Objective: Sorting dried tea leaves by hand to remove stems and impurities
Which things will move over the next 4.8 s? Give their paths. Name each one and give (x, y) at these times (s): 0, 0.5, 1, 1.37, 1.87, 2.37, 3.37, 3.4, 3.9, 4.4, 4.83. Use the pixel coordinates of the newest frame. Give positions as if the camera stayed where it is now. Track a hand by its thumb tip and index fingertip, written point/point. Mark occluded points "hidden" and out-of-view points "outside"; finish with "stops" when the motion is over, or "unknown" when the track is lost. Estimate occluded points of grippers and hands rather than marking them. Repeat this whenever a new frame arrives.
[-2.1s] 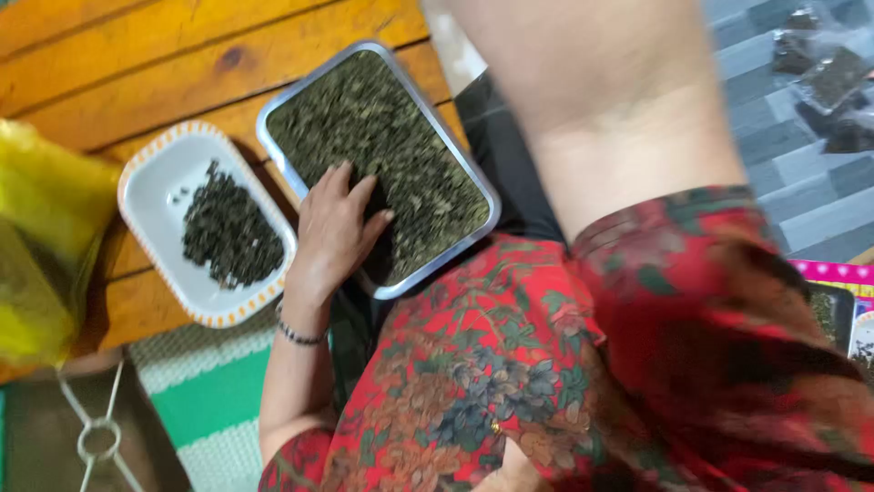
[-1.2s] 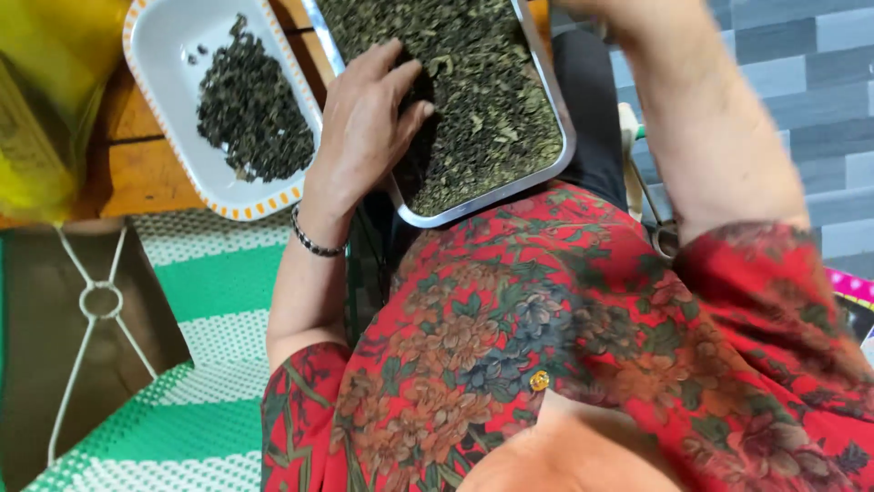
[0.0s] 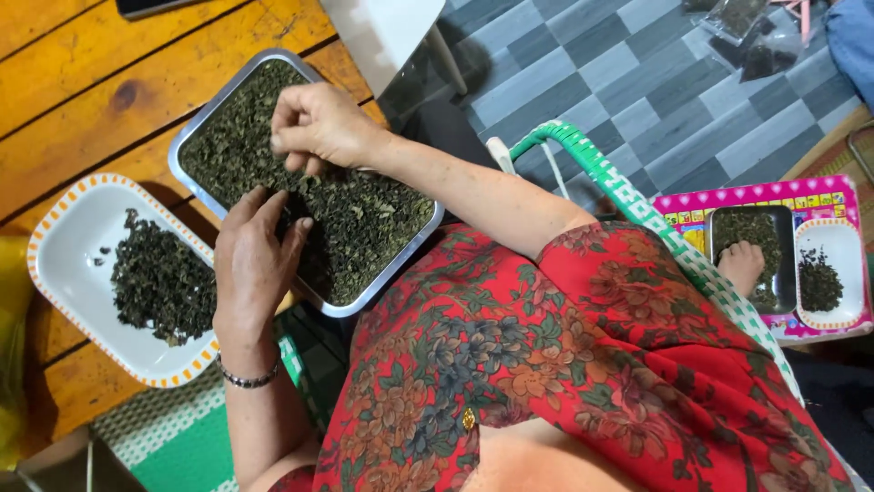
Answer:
left hand: (305, 221)/(288, 194) (308, 224)/(290, 194) (310, 223)/(287, 196) (287, 220)/(266, 224) (299, 221)/(286, 216) (288, 212)/(275, 214) (290, 183)/(288, 185) (287, 183)/(287, 187) (250, 179)/(255, 190) (299, 194)/(302, 186) (320, 207)/(318, 206)
right hand: (270, 142)/(278, 138) outside outside/(597, 21) (367, 130)/(362, 128) (333, 172)/(334, 161) (334, 152)/(352, 156) (342, 165)/(331, 163) (340, 170)/(331, 166) (367, 185)/(371, 179) (351, 158)/(351, 151) (360, 165)/(365, 165)

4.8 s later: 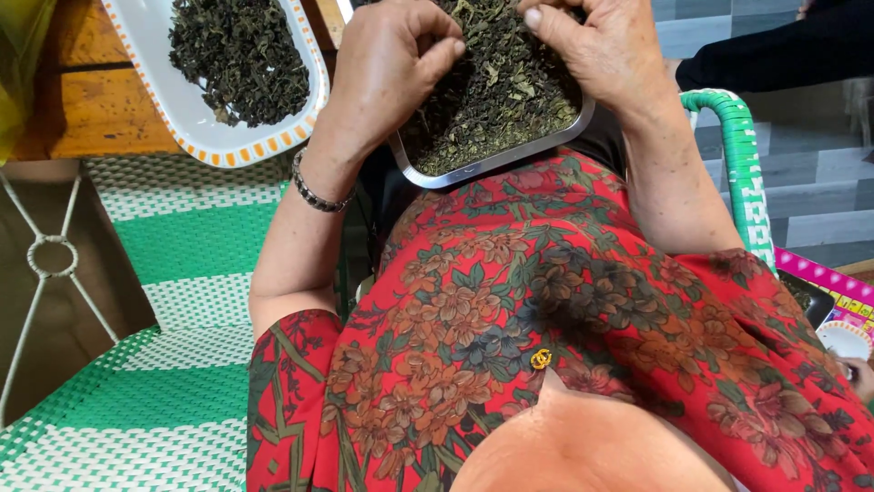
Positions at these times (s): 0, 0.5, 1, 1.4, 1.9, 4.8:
left hand: (460, 45)/(459, 42) (469, 58)/(468, 46) (381, 13)/outside outside/(329, 21) (367, 18)/(330, 25) (406, 42)/(388, 55)
right hand: (528, 17)/(535, 20) (514, 26)/(523, 7) unknown

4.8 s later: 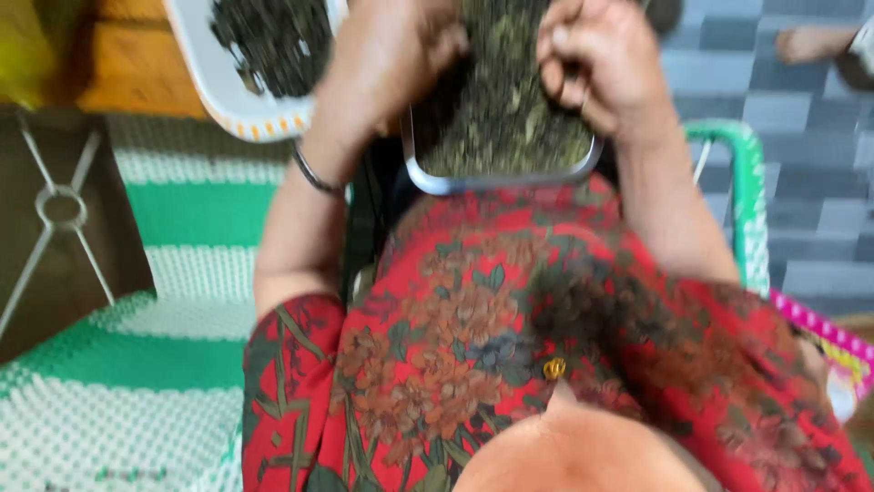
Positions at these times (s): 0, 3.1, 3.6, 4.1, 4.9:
right hand: (550, 43)/(544, 34) outside/(536, 7) (549, 9)/(560, 26) (489, 40)/(499, 34) outside/(547, 15)

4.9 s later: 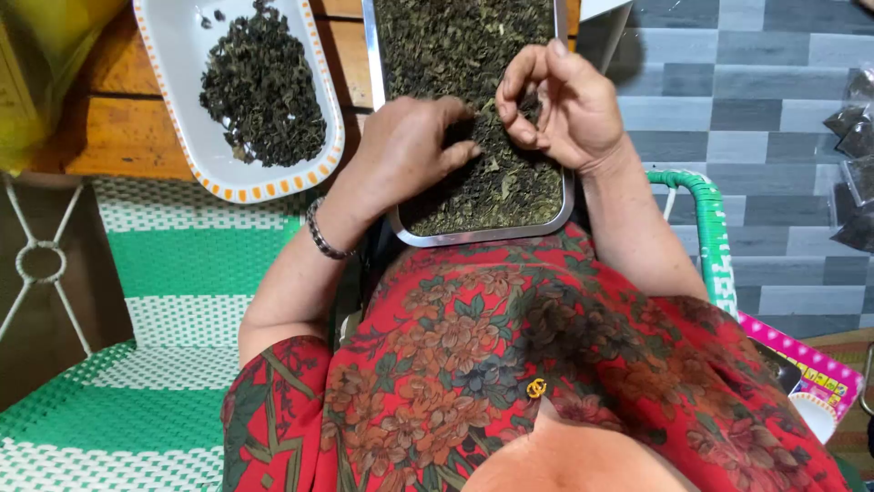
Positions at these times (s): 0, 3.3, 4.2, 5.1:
metal tray of dried tea leaves: (470, 102) (460, 103) (476, 83) (475, 130)
left hand: (477, 150)/(472, 118) (514, 19)/(509, 19) (484, 78)/(474, 72) (454, 93)/(469, 78)
right hand: (547, 48)/(513, 90) (524, 110)/(528, 79) (534, 106)/(541, 74) (489, 165)/(496, 151)

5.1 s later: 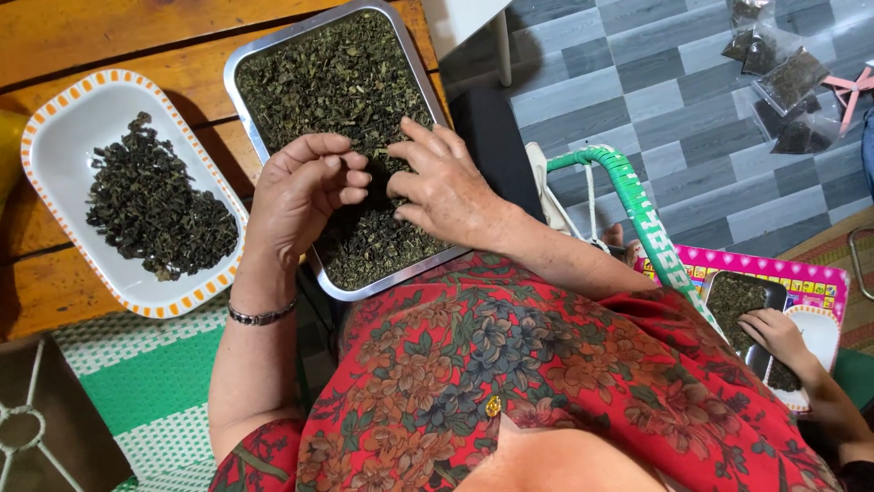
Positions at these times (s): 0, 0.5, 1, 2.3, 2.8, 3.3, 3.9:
left hand: (337, 164)/(345, 146) (311, 162)/(317, 174) (379, 189)/(364, 178) (300, 171)/(312, 165) (312, 173)/(317, 163) (299, 162)/(281, 173) (284, 159)/(281, 185)
right hand: (399, 211)/(399, 198) (398, 191)/(400, 183) (414, 142)/(406, 144) (405, 160)/(385, 152) unknown

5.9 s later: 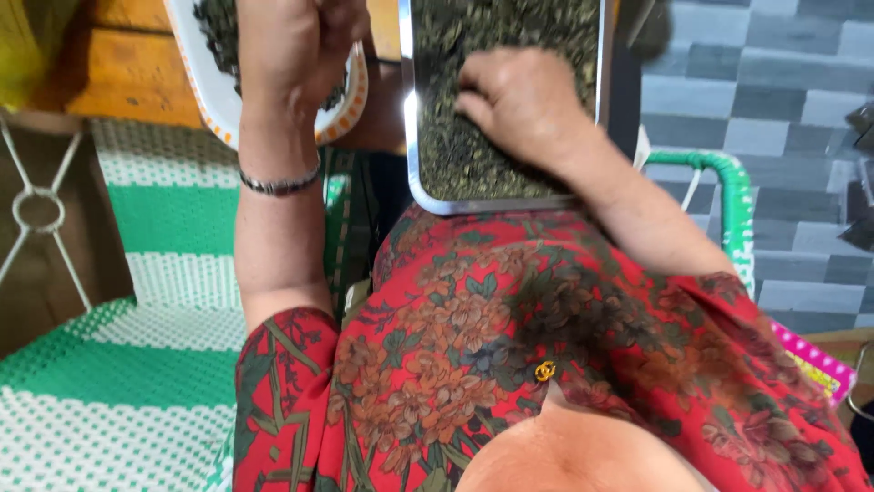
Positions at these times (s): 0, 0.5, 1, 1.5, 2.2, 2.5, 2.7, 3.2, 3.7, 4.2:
right hand: (457, 97)/(472, 89) (466, 94)/(479, 92) (530, 57)/(532, 54) (560, 74)/(553, 56) (590, 44)/(572, 40) (590, 48)/(583, 27) (568, 63)/(564, 34) outside outside (590, 32)/(593, 8)

